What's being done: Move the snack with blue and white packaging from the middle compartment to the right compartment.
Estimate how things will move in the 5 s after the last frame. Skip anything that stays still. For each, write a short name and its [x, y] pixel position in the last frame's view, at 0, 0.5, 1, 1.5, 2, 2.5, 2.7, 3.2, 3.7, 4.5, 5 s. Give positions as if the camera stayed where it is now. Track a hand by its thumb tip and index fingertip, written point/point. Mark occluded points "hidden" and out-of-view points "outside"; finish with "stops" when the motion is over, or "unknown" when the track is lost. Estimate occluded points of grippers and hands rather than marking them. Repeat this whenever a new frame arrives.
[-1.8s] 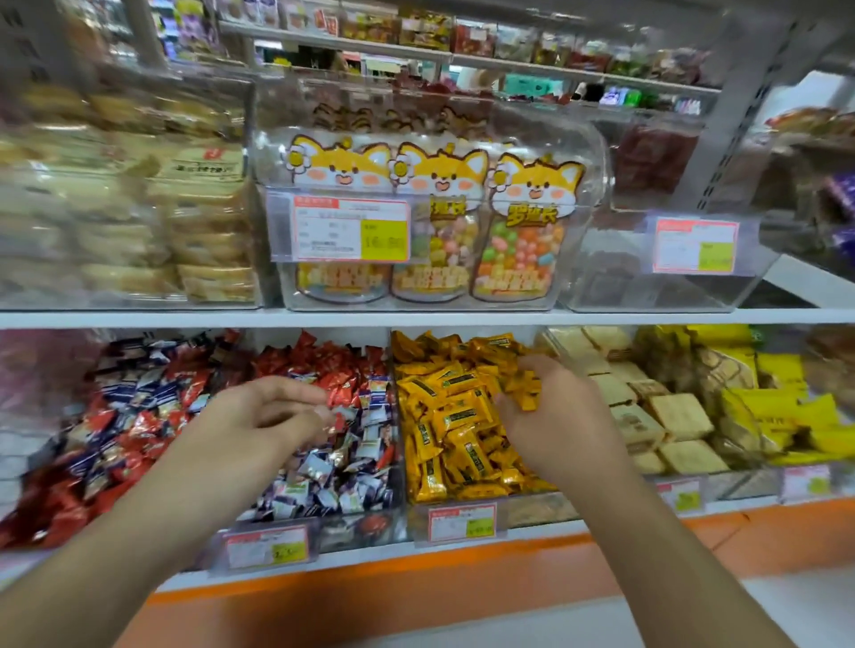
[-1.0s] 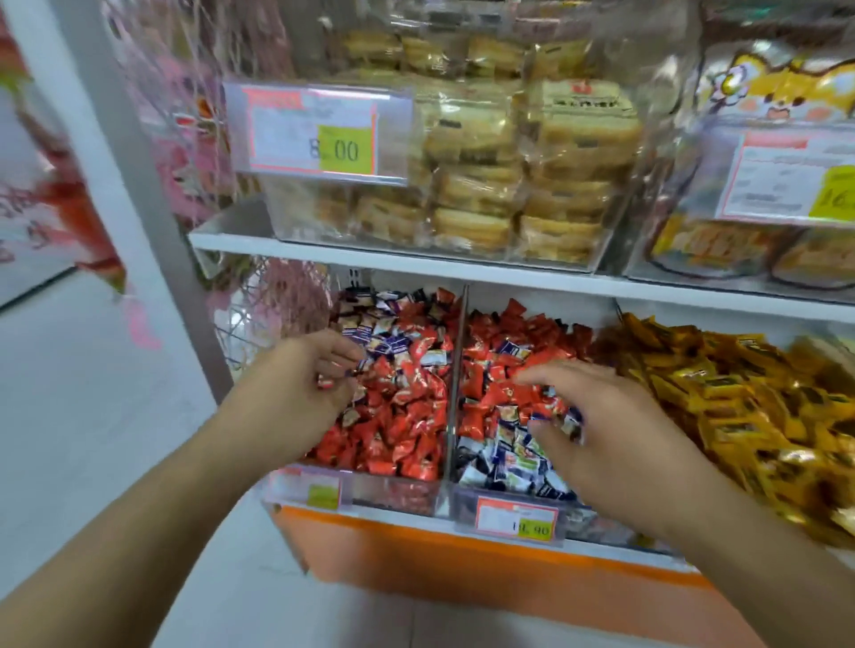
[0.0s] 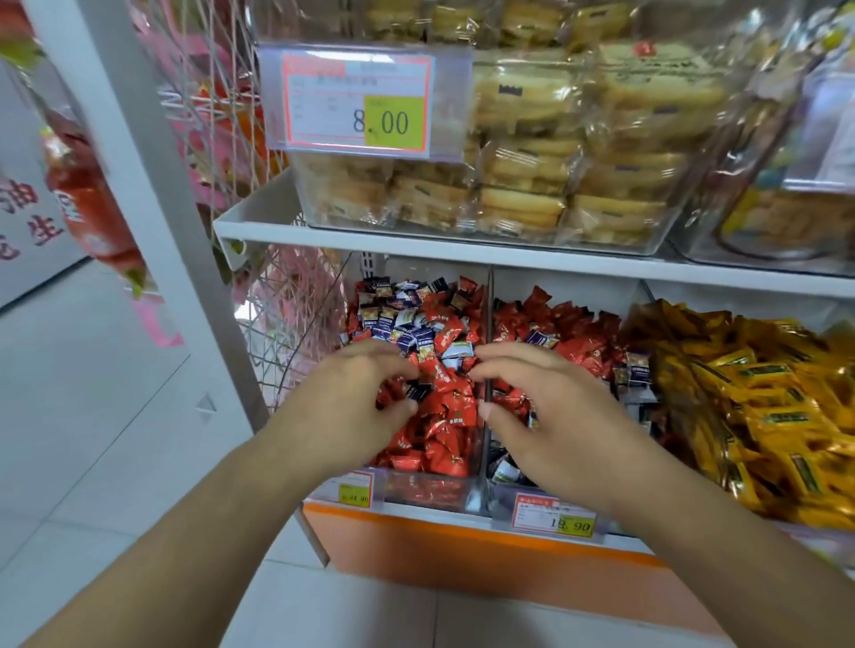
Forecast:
blue and white wrapped candy: [458, 351] [458, 351] [458, 351] [458, 351] [455, 358] [420, 353] [512, 359] hidden hidden hidden hidden
blue and white wrapped candy: hidden hidden hidden hidden hidden [466, 377] [466, 377] [466, 377] [446, 345] [424, 362] [424, 368]
left hand: [417, 404]/[422, 371] [393, 400]/[396, 402] [405, 391]/[417, 349] [422, 387]/[429, 367] [464, 360]/[467, 339] [434, 350]/[436, 341] [517, 345]/[497, 330] [458, 369]/[468, 355] [454, 350]/[450, 341] [435, 373]/[423, 336] [437, 370]/[426, 336]
right hand: [483, 401]/[464, 369] [487, 402]/[467, 366] [490, 402]/[466, 367] [519, 381]/[499, 352] [540, 396]/[521, 385] [540, 398]/[519, 379] [533, 404]/[524, 347] [576, 395]/[564, 360] [562, 396]/[546, 373] [585, 392]/[580, 358] [566, 404]/[558, 382]

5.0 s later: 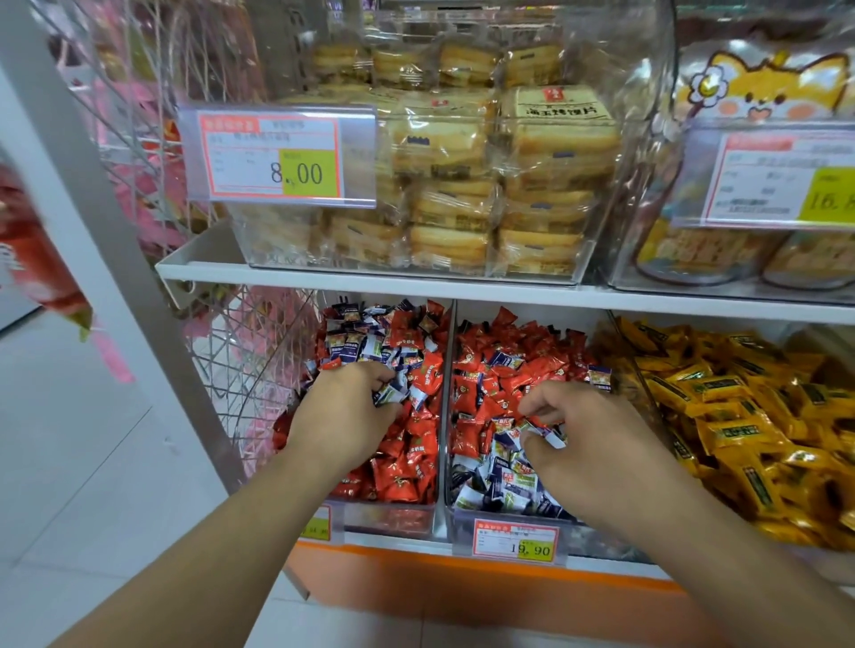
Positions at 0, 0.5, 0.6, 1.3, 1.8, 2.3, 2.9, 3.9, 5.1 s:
blue and white wrapped candy: [389, 394] [451, 389] [485, 405] hidden hidden hidden hidden hidden hidden
blue and white wrapped candy: hidden hidden hidden hidden [398, 391] [452, 382] [521, 390] hidden hidden
left hand: [401, 396]/[391, 361] [466, 401]/[465, 360] [501, 424]/[506, 390] [393, 374]/[405, 347] [399, 395]/[411, 377] [458, 396]/[462, 379] [512, 398]/[496, 395] [322, 360]/[342, 358] [421, 410]/[430, 399]
right hand: [521, 427]/[514, 405] [488, 400]/[493, 383] [489, 399]/[502, 393] [556, 407]/[551, 391] [535, 417]/[528, 409] [508, 416]/[499, 385] [505, 413]/[505, 392] [415, 390]/[409, 362] [533, 420]/[520, 390]

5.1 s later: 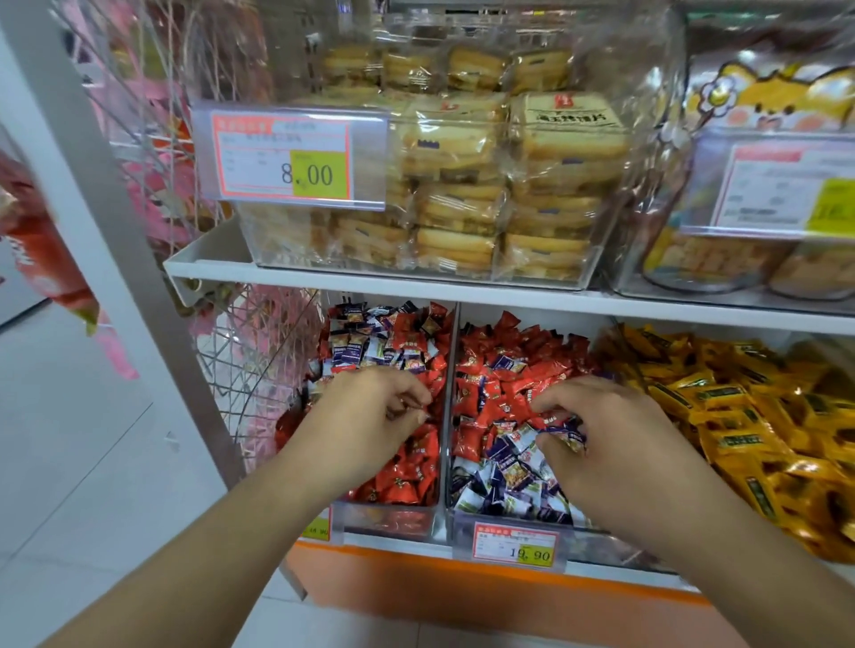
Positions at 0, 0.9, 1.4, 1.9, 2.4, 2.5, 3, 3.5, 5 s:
blue and white wrapped candy: hidden hidden hidden [393, 348] [484, 395] hidden hidden hidden hidden
left hand: [423, 412]/[432, 401] [476, 394]/[474, 400] [385, 374]/[389, 333] [377, 352]/[378, 336] [500, 402]/[502, 356] [515, 423]/[510, 357] [358, 357]/[355, 317] [364, 362]/[359, 339] [389, 364]/[392, 342]
right hand: [535, 425]/[523, 394] [482, 433]/[482, 405] [518, 427]/[513, 407] [509, 429]/[502, 409] [557, 411]/[552, 392] [567, 405]/[558, 390] [540, 417]/[532, 406] [533, 424]/[524, 421] [519, 428]/[507, 414]

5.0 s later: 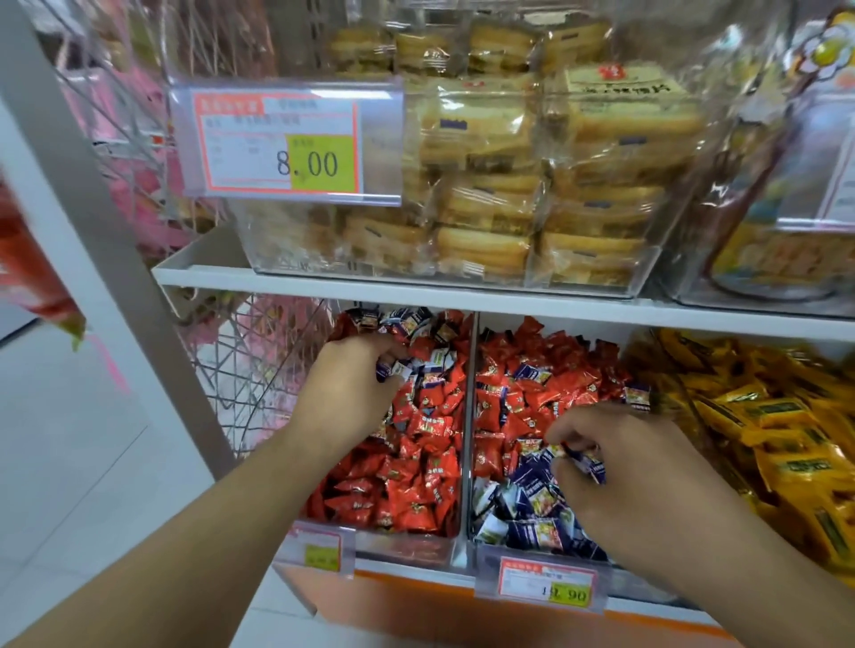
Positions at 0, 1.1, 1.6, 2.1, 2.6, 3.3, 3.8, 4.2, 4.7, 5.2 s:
blue and white wrapped candy: hidden hidden [436, 363] [475, 377] hidden hidden hidden hidden hidden hidden
blue and white wrapped candy: hidden hidden hidden hidden hidden hidden hidden [419, 384] [489, 391] hidden
left hand: [403, 374]/[406, 350] [521, 393]/[532, 359] [440, 363]/[435, 343] [478, 388]/[458, 377] [428, 367]/[430, 351] [485, 382]/[469, 374] [438, 364]/[434, 351] [438, 389]/[426, 368] [483, 375]/[471, 372] [447, 375]/[445, 342]
right hand: [549, 450]/[535, 434] [592, 446]/[581, 419] [571, 450]/[559, 442] [547, 448]/[537, 378] [585, 457]/[575, 418] [552, 442]/[546, 371] [574, 446]/[565, 408] [566, 452]/[561, 443] [536, 448]/[545, 357] [571, 441]/[563, 385]

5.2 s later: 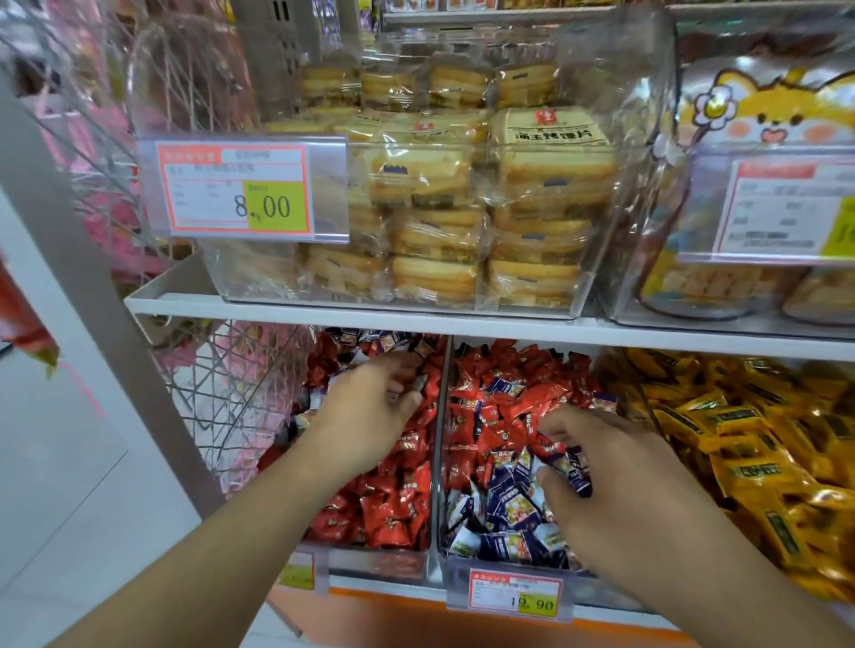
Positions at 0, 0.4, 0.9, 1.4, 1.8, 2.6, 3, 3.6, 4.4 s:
blue and white wrapped candy: hidden hidden hidden hidden [376, 341] [512, 451] [517, 448] hidden hidden
blue and white wrapped candy: hidden hidden hidden hidden [358, 342] [478, 424] [498, 424] hidden hidden
left hand: [420, 391]/[419, 359] [408, 385]/[411, 371] [451, 402]/[439, 389] [411, 347]/[411, 330] [375, 343]/[381, 330] [495, 435]/[487, 409] [510, 437]/[505, 414] [374, 381]/[357, 354] [366, 385]/[368, 373]
right hand: [534, 454]/[527, 399] [523, 455]/[517, 408] [512, 481]/[512, 425] [518, 474]/[505, 447] [517, 481]/[507, 462] [512, 454]/[527, 454] [504, 457]/[519, 438] [543, 461]/[529, 442] [533, 463]/[524, 466]

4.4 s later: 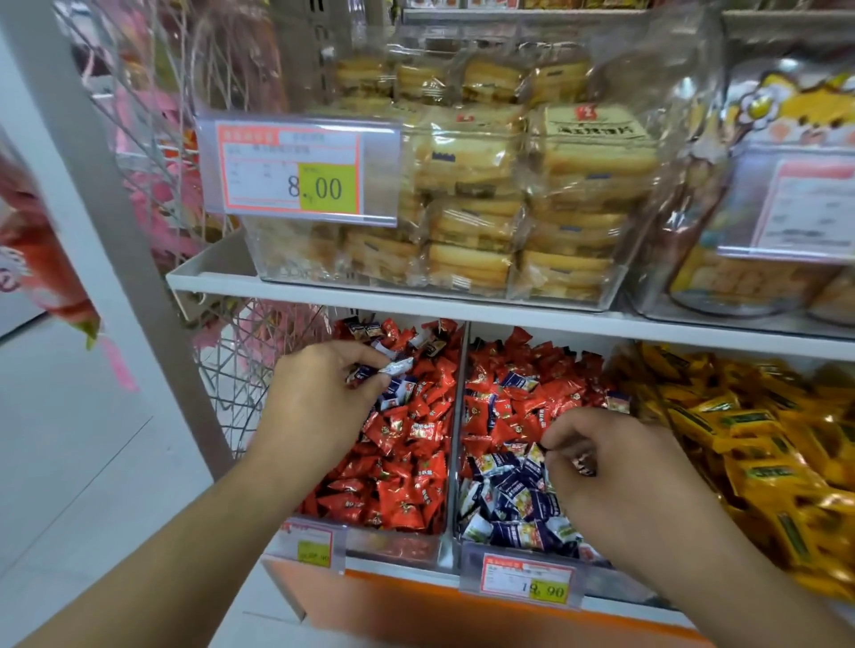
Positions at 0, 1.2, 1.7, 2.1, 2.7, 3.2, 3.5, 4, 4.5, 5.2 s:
blue and white wrapped candy: [395, 367] [489, 401] hidden hidden hidden hidden hidden hidden hidden hidden
blue and white wrapped candy: hidden hidden [401, 389] [402, 384] [441, 396] [491, 412] [581, 439] hidden hidden hidden
blue and white wrapped candy: hidden hidden hidden hidden [347, 369] [445, 395] [485, 409] [486, 440] stops
left hand: [386, 372]/[389, 361] [503, 415]/[500, 386] [385, 381]/[381, 345] [400, 397]/[392, 382] [361, 371]/[367, 377] [457, 400]/[457, 407] [493, 410]/[497, 412] [452, 398]/[453, 373] [394, 378]/[388, 338] [389, 378]/[387, 355]
right hand: [550, 454]/[542, 456] [572, 437]/[568, 406] [568, 449]/[556, 429] [549, 457]/[538, 449] [549, 456]/[541, 457] [504, 436]/[511, 388] [574, 432]/[578, 433] [571, 440]/[562, 424] [543, 447]/[538, 432] [546, 449]/[536, 439]

